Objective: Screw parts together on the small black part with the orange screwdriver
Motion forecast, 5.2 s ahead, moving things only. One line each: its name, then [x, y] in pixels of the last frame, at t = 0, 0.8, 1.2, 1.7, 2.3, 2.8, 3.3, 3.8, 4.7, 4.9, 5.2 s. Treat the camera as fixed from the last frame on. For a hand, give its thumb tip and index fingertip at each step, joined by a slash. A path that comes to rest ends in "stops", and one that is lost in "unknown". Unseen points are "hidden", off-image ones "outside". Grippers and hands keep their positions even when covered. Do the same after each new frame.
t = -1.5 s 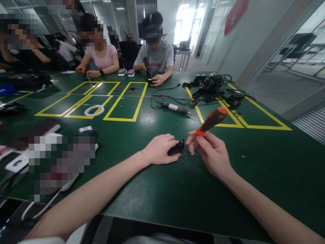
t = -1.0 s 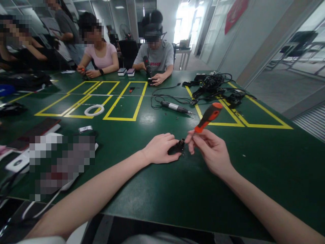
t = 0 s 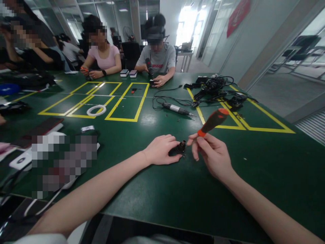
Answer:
orange and black screwdriver: [210, 124] [207, 124] [208, 124] [207, 127] [208, 128] [210, 132] [207, 125] [209, 128] [207, 124] [208, 132] [209, 122]
right hand: [195, 138]/[190, 139] [194, 139]/[193, 138] [194, 139]/[191, 141] [195, 140]/[191, 144] [193, 141]/[191, 139] [190, 143]/[192, 142] [193, 140]/[192, 138] [192, 141]/[192, 142] [193, 139]/[191, 140] [190, 142]/[193, 146] [194, 139]/[190, 140]

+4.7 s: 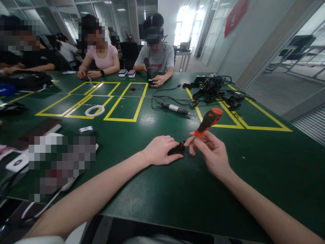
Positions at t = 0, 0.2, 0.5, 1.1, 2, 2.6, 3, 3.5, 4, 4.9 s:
orange and black screwdriver: [206, 123] [207, 131] [207, 122] [206, 126] [208, 123] [211, 124] [209, 124] [209, 124] [213, 131] [203, 125]

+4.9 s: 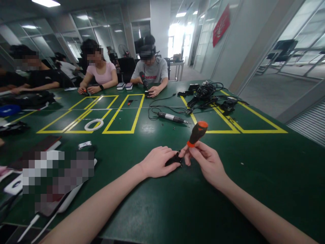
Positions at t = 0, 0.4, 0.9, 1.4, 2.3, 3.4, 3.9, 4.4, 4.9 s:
right hand: [189, 148]/[186, 152] [186, 149]/[186, 154] [187, 148]/[185, 153] [188, 147]/[183, 149] [184, 152]/[184, 155] [187, 149]/[184, 149] [187, 149]/[185, 152] stops

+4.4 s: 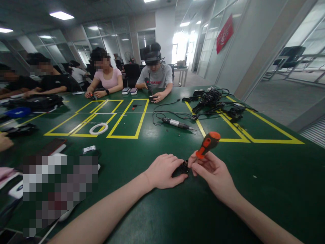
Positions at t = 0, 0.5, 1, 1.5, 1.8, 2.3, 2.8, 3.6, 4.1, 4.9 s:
right hand: [191, 162]/[192, 161] [193, 160]/[190, 161] [194, 157]/[193, 158] [195, 157]/[193, 158] [194, 158]/[191, 161] [197, 158]/[191, 159] [196, 158]/[192, 160] [198, 157]/[192, 159] [197, 159]/[192, 160] [196, 159]/[192, 161]

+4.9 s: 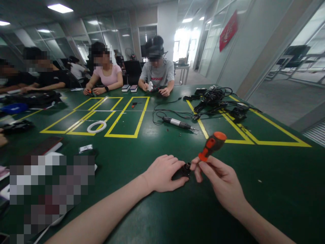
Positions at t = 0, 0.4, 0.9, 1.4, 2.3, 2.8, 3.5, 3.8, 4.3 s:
orange and black screwdriver: [210, 148] [213, 149] [213, 152] [213, 157] [212, 153] [217, 152] [212, 154] [212, 156] [210, 156]
left hand: [187, 181]/[181, 172] [187, 181]/[181, 172] [188, 180]/[183, 171] [187, 181]/[186, 165] [186, 179]/[185, 168] stops
right hand: [198, 162]/[193, 163] [196, 161]/[194, 165] [197, 163]/[196, 169] [195, 164]/[197, 175] [197, 162]/[194, 170] [196, 162]/[198, 166] [194, 164]/[196, 171] [197, 165]/[194, 164] [195, 166]/[194, 168]

